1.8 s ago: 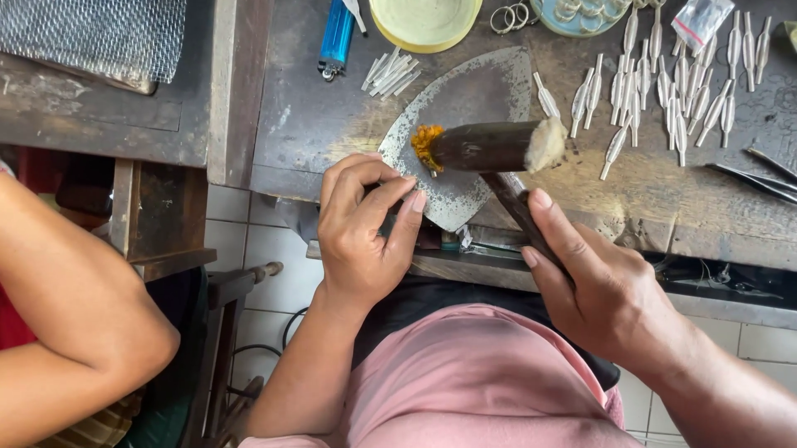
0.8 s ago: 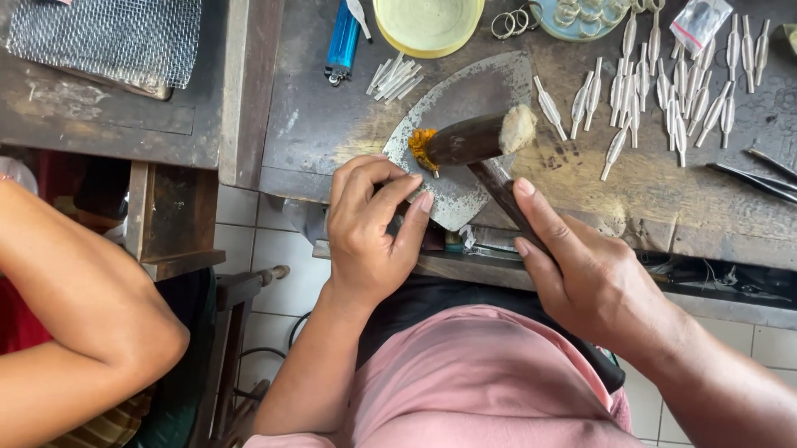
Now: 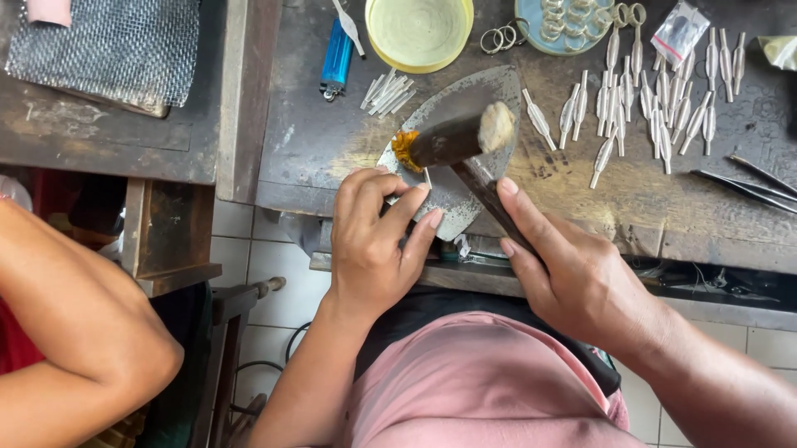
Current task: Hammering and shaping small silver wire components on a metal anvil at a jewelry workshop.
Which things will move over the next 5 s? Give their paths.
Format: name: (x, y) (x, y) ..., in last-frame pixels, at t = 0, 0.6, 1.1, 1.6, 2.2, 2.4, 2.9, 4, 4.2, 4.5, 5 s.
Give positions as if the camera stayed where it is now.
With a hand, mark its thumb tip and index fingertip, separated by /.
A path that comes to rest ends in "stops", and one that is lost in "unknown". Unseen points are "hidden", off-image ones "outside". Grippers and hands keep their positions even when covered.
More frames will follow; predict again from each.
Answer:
dark hammer with orange wrap: (458, 149) (454, 183) (488, 131) (487, 136) (508, 113) (505, 126) (498, 145) (562, 147) (558, 148) (557, 143) (551, 141)
small silver wire piece: (427, 179) hidden hidden (445, 161) (435, 158) (433, 161) (424, 173) hidden hidden hidden (436, 154)
left hand: (436, 207)/(423, 193) (425, 195)/(407, 172) (458, 235)/(455, 221) (435, 142)/(421, 145) (444, 193)/(435, 179) (440, 196)/(431, 180) (424, 195)/(415, 188) (455, 211)/(437, 171) (461, 235)/(449, 195) (446, 220)/(450, 218) (453, 188)/(441, 176)
right hand: (512, 250)/(512, 188) (521, 271)/(524, 219) (532, 226)/(546, 161) (527, 231)/(542, 167) (528, 230)/(547, 160) (537, 234)/(552, 173) (530, 246)/(541, 187) (567, 255)/(604, 195) (565, 256)/(603, 195) (566, 251)/(602, 195) (563, 245)/(593, 191)

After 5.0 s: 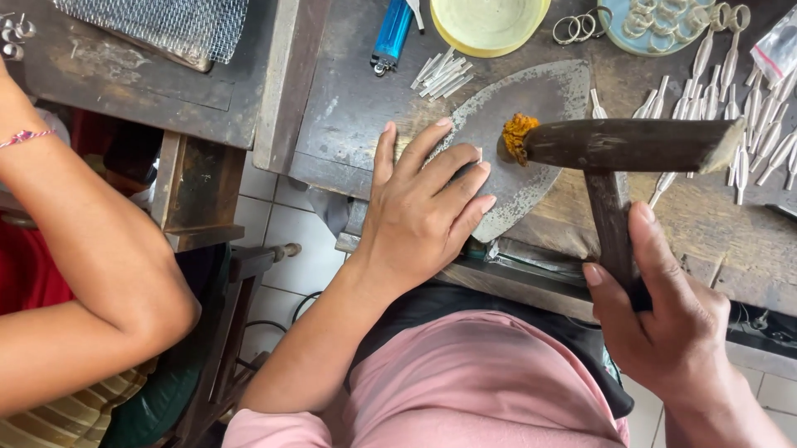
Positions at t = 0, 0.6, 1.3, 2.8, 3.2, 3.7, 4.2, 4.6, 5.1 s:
dark hammer with orange wrap: (606, 156) (536, 141) (537, 178) hidden hidden hidden hidden hidden hidden
small silver wire piece: (481, 156) (484, 167) hidden (481, 178) hidden hidden hidden hidden hidden
long steel rod: hidden hidden hidden (348, 48) (355, 39) stops
bunch of short silver wire pieces: (442, 75) (442, 75) (442, 75) (442, 75) (442, 75) (463, 78) (469, 88) (470, 93) (462, 97)
left hand: (493, 194)/(482, 179) (484, 196)/(476, 186) (457, 184)/(458, 180) (343, 110)/(323, 72) (356, 112)/(337, 80) (427, 83)/(436, 93) (421, 86)/(433, 93) (428, 89)/(440, 91) (439, 99)/(445, 85)
right hand: (600, 268)/(645, 217) (564, 256)/(585, 192) (565, 282)/(583, 229) (452, 109)/(437, 76) (497, 163)/(475, 155) (524, 143)/(510, 144) (520, 122)/(510, 120) (525, 113)/(501, 97) (530, 113)/(504, 100)

